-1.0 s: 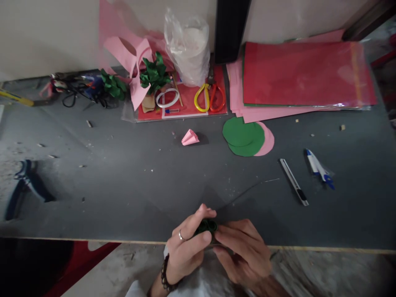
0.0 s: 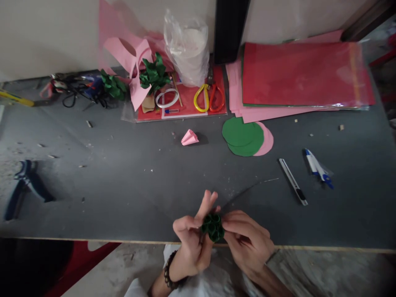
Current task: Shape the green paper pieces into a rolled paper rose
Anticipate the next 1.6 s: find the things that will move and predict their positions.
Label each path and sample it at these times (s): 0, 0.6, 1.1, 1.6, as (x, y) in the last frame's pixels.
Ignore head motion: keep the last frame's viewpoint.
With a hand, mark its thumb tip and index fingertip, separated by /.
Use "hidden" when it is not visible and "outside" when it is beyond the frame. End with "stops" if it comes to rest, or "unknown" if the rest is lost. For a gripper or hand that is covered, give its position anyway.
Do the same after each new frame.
green rolled paper rose: (213, 227) (213, 220) (214, 220) (208, 218)
right hand: (223, 223)/(221, 228) (221, 220)/(226, 217) (221, 222)/(223, 222) (229, 203)/(228, 201)

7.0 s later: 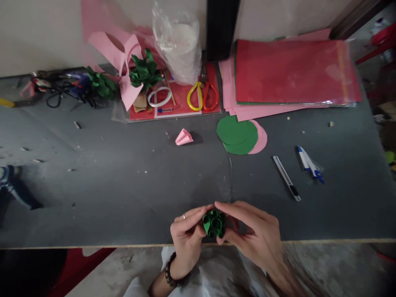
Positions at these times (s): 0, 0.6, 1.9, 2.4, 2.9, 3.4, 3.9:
green rolled paper rose: (213, 224) (210, 226) (214, 217) (209, 217) (215, 226) (227, 217) (231, 230)
left hand: (206, 225)/(204, 212) (201, 224)/(204, 212) (206, 226)/(203, 221) (209, 221)/(203, 213) (209, 217)/(209, 212) (204, 212)/(211, 201) (214, 222)/(224, 223)
right hand: (217, 226)/(214, 208) (212, 229)/(210, 212) (218, 222)/(216, 199) (208, 240)/(219, 188) (212, 226)/(215, 200) (217, 219)/(225, 197) (223, 226)/(225, 212)

